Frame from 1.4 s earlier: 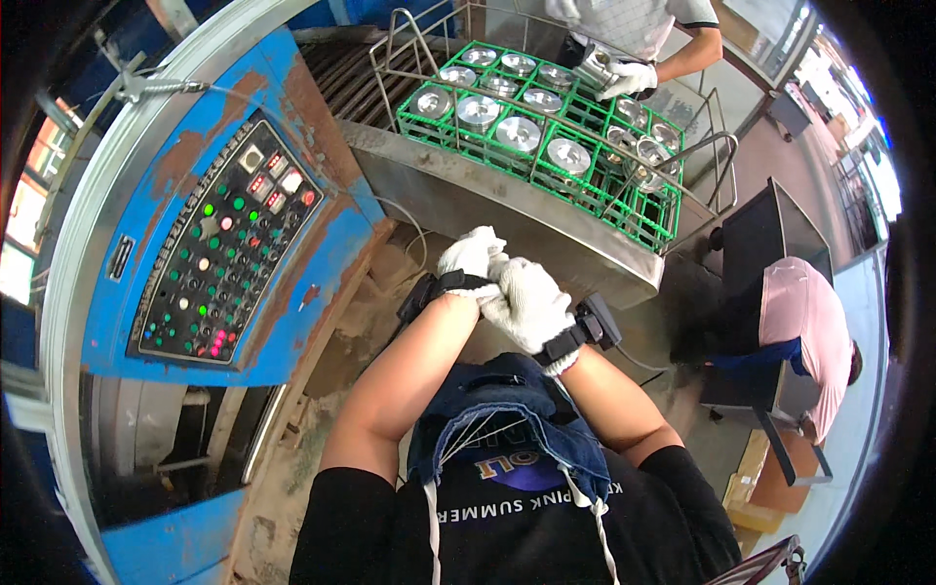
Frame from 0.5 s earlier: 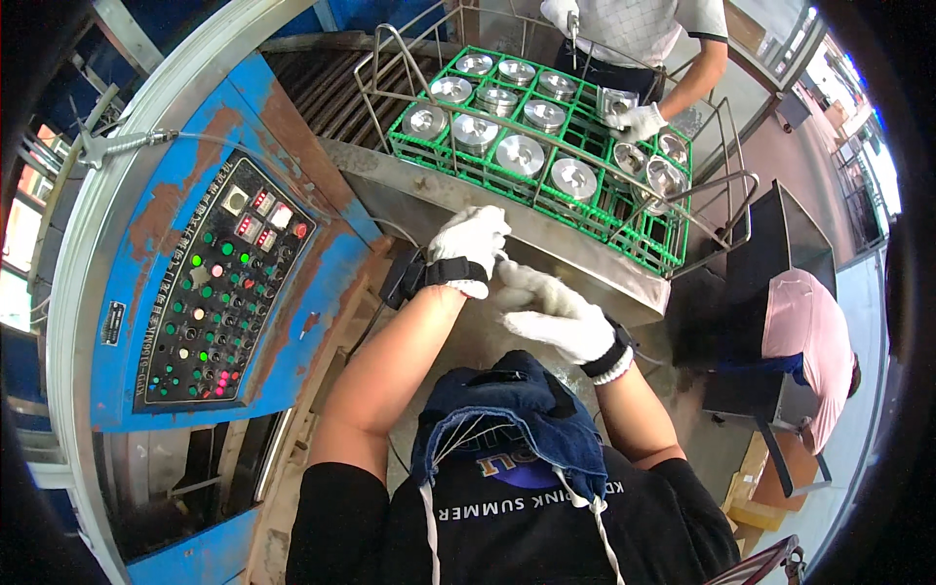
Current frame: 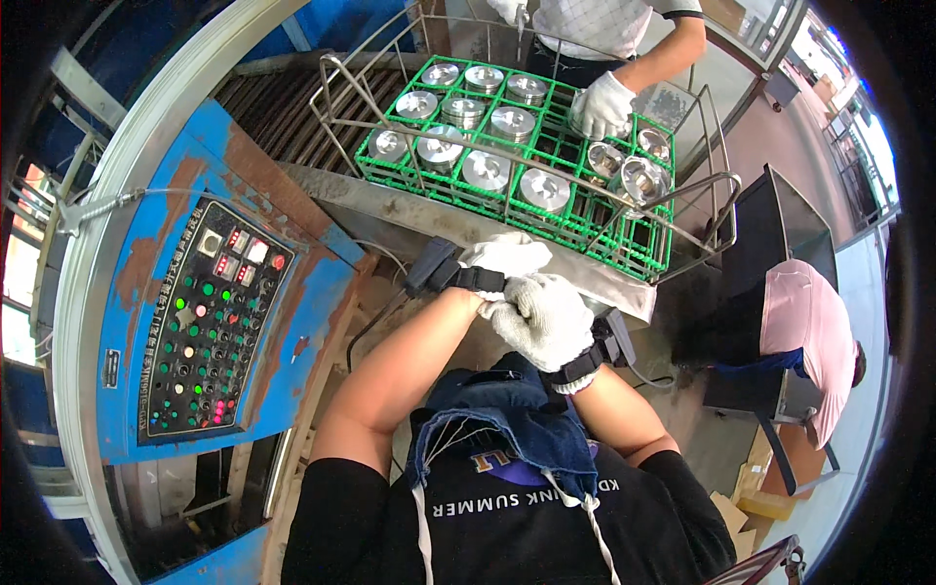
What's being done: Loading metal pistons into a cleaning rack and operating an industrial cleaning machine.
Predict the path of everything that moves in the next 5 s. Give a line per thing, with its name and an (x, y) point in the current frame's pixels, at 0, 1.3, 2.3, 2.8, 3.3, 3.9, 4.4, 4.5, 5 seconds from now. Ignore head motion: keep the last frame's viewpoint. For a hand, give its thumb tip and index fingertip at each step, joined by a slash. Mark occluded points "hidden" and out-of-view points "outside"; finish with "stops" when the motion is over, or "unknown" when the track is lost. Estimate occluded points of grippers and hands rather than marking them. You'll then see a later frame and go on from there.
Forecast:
metal air blow gun: (85, 212) (85, 212) (85, 212) (80, 218) (276, 120) (614, 296) (588, 316) (618, 310) (558, 301)
silver metal piston: (544, 192) (544, 192) (544, 192) (544, 192) (544, 192) (544, 192) (545, 190) (537, 200) (527, 204)
left hand: (539, 258)/(536, 265) (465, 260)/(473, 265) (283, 226)/(282, 231) (66, 204)/(66, 210) (273, 126)/(269, 111) (514, 184)/(511, 184) (546, 186)/(538, 171) (543, 199)/(543, 182) (537, 216)/(544, 203)
right hand: (489, 314)/(514, 308) (541, 318)/(537, 301) (587, 191)/(604, 200) (588, 165)/(616, 179) (485, 202)/(525, 134) (594, 308)/(600, 285) (589, 313)/(582, 306) (600, 310)/(597, 307) (554, 301)/(553, 302)

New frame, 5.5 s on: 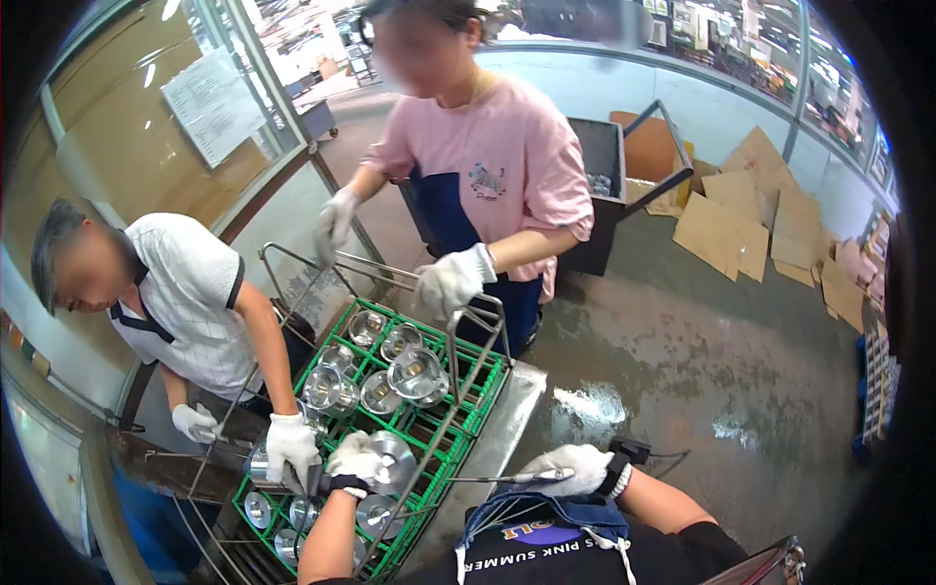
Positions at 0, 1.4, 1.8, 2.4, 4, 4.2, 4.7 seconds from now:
metal air blow gun: (538, 475) (686, 448) (668, 442) (593, 445) (558, 399) (538, 398) (539, 472)
silver metal piston: (388, 462) (538, 402) (527, 436) (407, 476) (424, 370) (414, 370) (414, 370)
left hand: (381, 459)/(373, 446) (557, 430)/(558, 405) (516, 432)/(533, 419) (393, 500)/(383, 458) (390, 375)/(391, 371) (357, 457)/(350, 457) (384, 523)/(375, 511)
right hand: (530, 490)/(520, 477) (669, 476)/(662, 473) (660, 467)/(651, 461) (593, 479)/(581, 475) (541, 438)/(545, 431) (535, 416)/(539, 409) (540, 477)/(544, 473)

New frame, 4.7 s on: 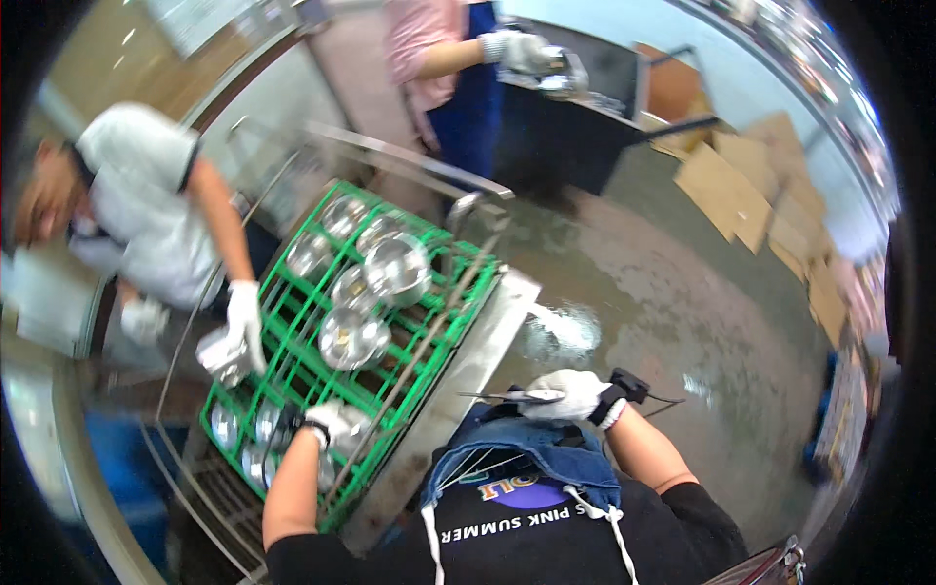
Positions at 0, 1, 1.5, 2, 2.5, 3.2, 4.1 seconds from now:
metal air blow gun: (529, 396) (532, 391) (644, 385) (678, 393) (656, 371) (495, 415) (446, 374)
silver metal piston: (348, 430) (312, 373) (527, 340) (590, 327) (546, 372) (304, 425) (311, 389)
left hand: (357, 431)/(349, 417) (267, 387)/(274, 365) (462, 354)/(447, 294) (541, 335)/(548, 283) (468, 369)/(481, 332) (263, 423)/(262, 392) (292, 402)/(291, 393)
right hand: (530, 402)/(533, 397) (529, 425)/(522, 413) (624, 419)/(613, 408) (653, 421)/(646, 416) (638, 411)/(625, 403) (506, 428)/(497, 420) (439, 404)/(450, 397)

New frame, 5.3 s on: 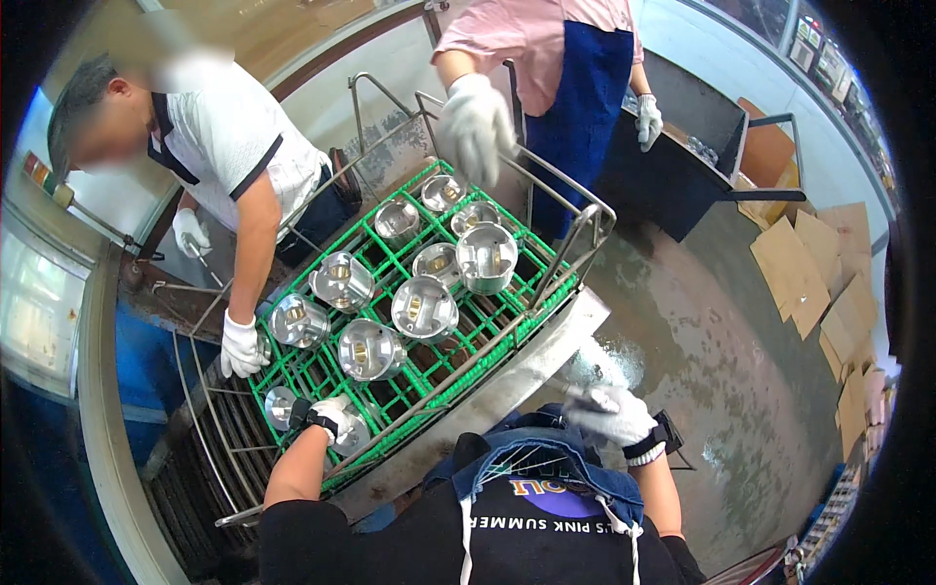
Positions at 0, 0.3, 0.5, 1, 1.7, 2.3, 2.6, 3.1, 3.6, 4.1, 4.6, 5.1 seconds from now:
metal air blow gun: (591, 399) (587, 402) (580, 432) (609, 443) (698, 457) (672, 467) (694, 425) (694, 427) (668, 419) (604, 429) (617, 420) (576, 412)
silver metal piston: (347, 431) (339, 426) (319, 416) (423, 354) (666, 364) (582, 324) (579, 337) (575, 337) (524, 346) (397, 323) (478, 253) (488, 258)
left hand: (359, 420)/(346, 405) (336, 419)/(330, 405) (313, 415)/(292, 393) (392, 382)/(359, 307) (620, 341)/(628, 277) (536, 302)/(574, 299) (526, 317)/(566, 311) (533, 327)/(563, 317) (481, 347)/(504, 327) (347, 336)/(348, 305) (460, 240)/(457, 228) (441, 248)/(439, 241)
right hand: (574, 418)/(573, 406) (571, 428)/(571, 420) (569, 447)/(561, 433) (597, 450)/(588, 435) (678, 464)/(677, 452) (663, 475)/(659, 466) (674, 446)/(669, 440) (666, 461)/(662, 450) (640, 448)/(635, 442) (594, 455)/(586, 445) (600, 437)/(596, 429) (572, 415)/(573, 403)

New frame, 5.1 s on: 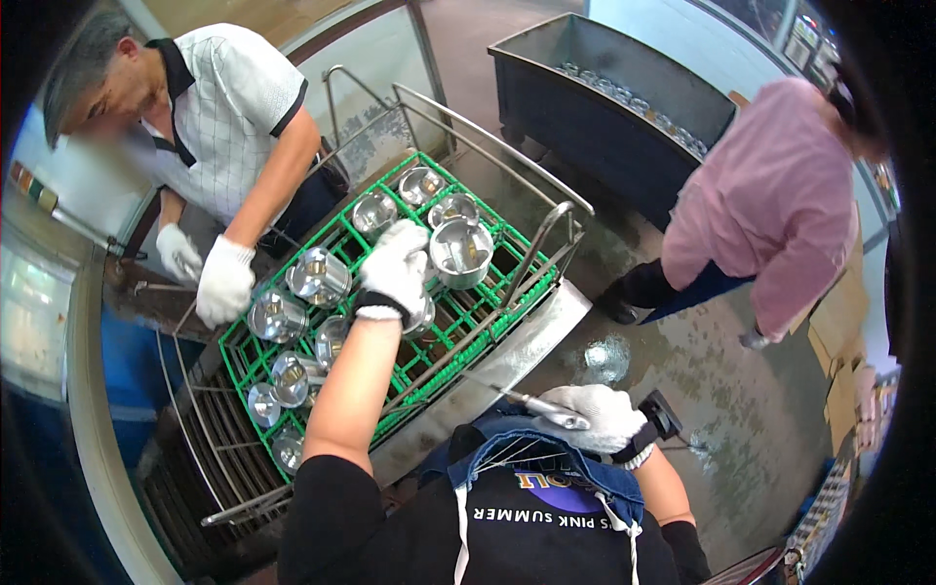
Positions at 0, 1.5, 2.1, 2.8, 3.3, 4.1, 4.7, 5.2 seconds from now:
metal air blow gun: (551, 412) (405, 439) (545, 350) (347, 395) (418, 423) (381, 466) (377, 445) (369, 465)
silver metal piston: (290, 449) (290, 449) (290, 449) (294, 450) (303, 438) (231, 399) (237, 419) (224, 425)
left hand: (413, 243)/(412, 235) (353, 455)/(340, 448) (181, 476)/(179, 461) (287, 458)/(283, 430) (306, 436)/(300, 421) (214, 404)/(218, 384) (223, 408)/(241, 392) (192, 410)/(204, 395)
right hand: (547, 416)/(549, 402) (405, 447)/(419, 439) (530, 365)/(538, 363) (350, 407)/(366, 401) (404, 443)/(420, 439) (366, 490)/(371, 477) (357, 475)/(364, 436) (364, 493)/(349, 459)

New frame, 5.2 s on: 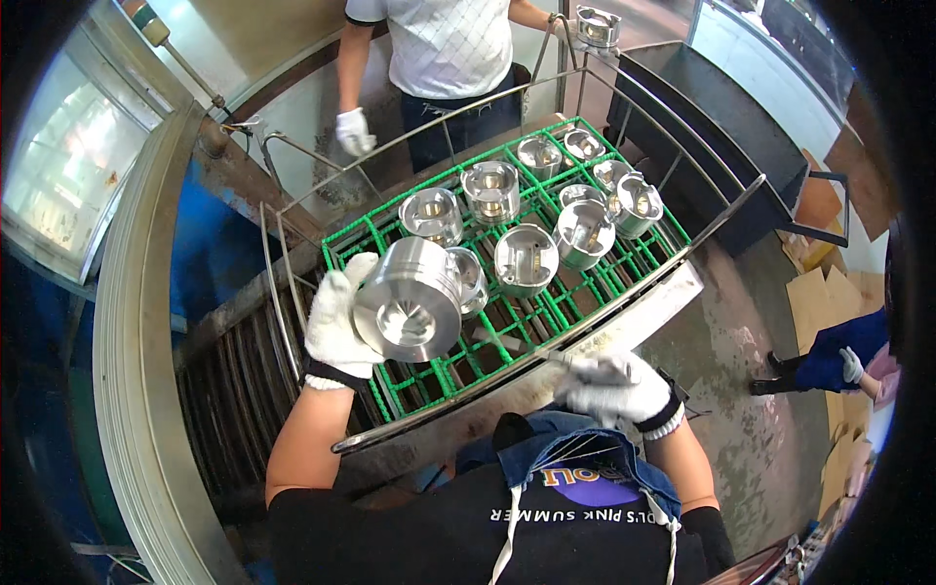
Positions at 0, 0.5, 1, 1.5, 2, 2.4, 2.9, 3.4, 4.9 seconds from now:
metal air blow gun: (588, 367) (550, 376) (615, 360) (542, 387) (453, 381) (487, 322) (555, 376) (598, 412) (557, 484)
silver metal piston: (411, 300) (401, 319) (421, 341) (401, 334) stops
left hand: (346, 279)/(370, 262) (370, 284)/(372, 282) (404, 322)/(400, 309) (377, 292)/(370, 268) (335, 376)/(300, 348) (327, 400)/(307, 382) (305, 399)/(287, 375) (282, 388)/(276, 383) unknown
right hand: (574, 401)/(558, 363) (534, 403)/(528, 388) (598, 368)/(608, 370) (537, 403)/(543, 390) (461, 389)/(468, 376) (500, 337)/(502, 318) (564, 389)/(568, 372) (607, 417)/(602, 404) (554, 501)/(539, 489)

